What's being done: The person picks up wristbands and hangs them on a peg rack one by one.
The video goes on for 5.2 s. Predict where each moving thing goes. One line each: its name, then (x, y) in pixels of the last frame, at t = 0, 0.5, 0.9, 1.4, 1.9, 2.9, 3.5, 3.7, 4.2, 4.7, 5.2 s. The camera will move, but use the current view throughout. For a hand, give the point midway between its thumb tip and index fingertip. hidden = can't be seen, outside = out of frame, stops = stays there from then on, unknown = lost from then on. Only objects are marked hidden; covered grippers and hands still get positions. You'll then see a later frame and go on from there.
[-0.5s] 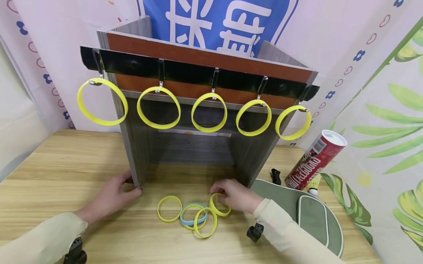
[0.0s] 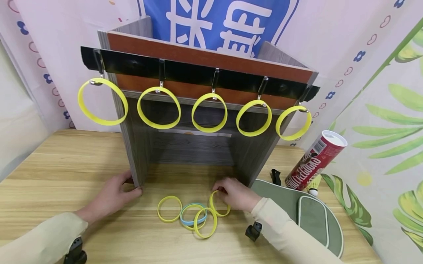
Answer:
yellow wristband: (220, 203) (213, 193) (202, 189) (176, 192) (124, 180) (98, 103) stops
right hand: (210, 193) (210, 185) (203, 182) (179, 184) (135, 170) (117, 107) (112, 105) (112, 106) (108, 103) (115, 113) (126, 129)

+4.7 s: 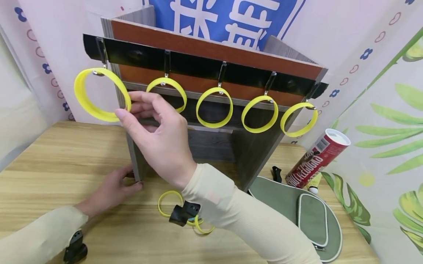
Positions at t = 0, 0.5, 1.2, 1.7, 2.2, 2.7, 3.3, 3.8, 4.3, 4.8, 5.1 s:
yellow wristband: (204, 225) (204, 225) (204, 225) (204, 225) (207, 218) (208, 220) (209, 222) (188, 199) (169, 165) (163, 117) (160, 101)
right hand: (118, 105) (129, 122) (168, 172) (197, 192) (203, 205) (206, 208) (208, 208) (192, 188) (181, 157) (181, 120) (178, 111)

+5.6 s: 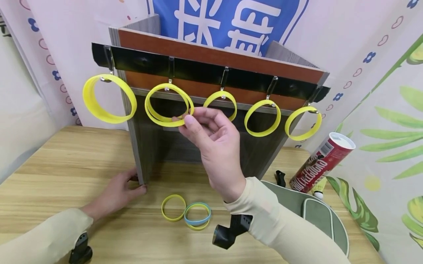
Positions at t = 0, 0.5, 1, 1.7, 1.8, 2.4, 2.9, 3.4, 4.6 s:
blue wristband: (198, 213) (198, 213) (198, 213) (198, 213) (198, 213) (197, 213) (198, 213) (199, 209) (209, 158)
right hand: (181, 118) (179, 121) (176, 132) (187, 178) (192, 183) (203, 208) (203, 208) (203, 199) (221, 151)

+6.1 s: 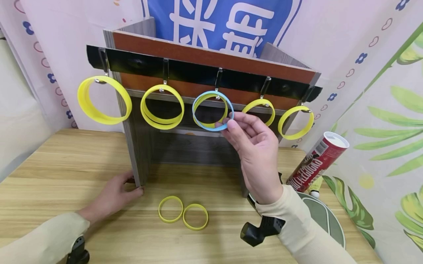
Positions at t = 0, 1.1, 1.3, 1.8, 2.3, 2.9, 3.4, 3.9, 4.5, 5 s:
yellow wristband: (195, 216) (195, 216) (195, 216) (195, 216) (195, 218) (196, 221) (197, 223) (201, 215) (212, 187) (243, 153)
right hand: (224, 120) (202, 147) (194, 163) (193, 195) (194, 211) (195, 211) (198, 214) (203, 205) (216, 180) (250, 150)

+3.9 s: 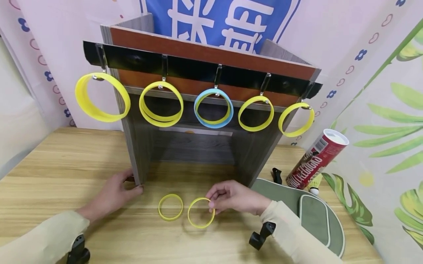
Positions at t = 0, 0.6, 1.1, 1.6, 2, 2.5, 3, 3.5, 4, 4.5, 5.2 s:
yellow wristband: (201, 213) (211, 185) (243, 151) (265, 116) (260, 111) (254, 115) stops
right hand: (203, 203) (216, 178) (250, 148) (271, 119) (266, 117) (257, 125) (249, 136) (205, 173) (177, 191) (167, 197) (174, 194)

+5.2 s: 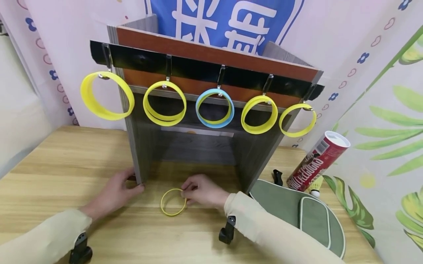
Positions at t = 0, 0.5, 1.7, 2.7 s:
yellow wristband: (173, 202) (181, 206) (291, 134) hidden
right hand: (175, 194) (185, 198) (297, 138) unknown

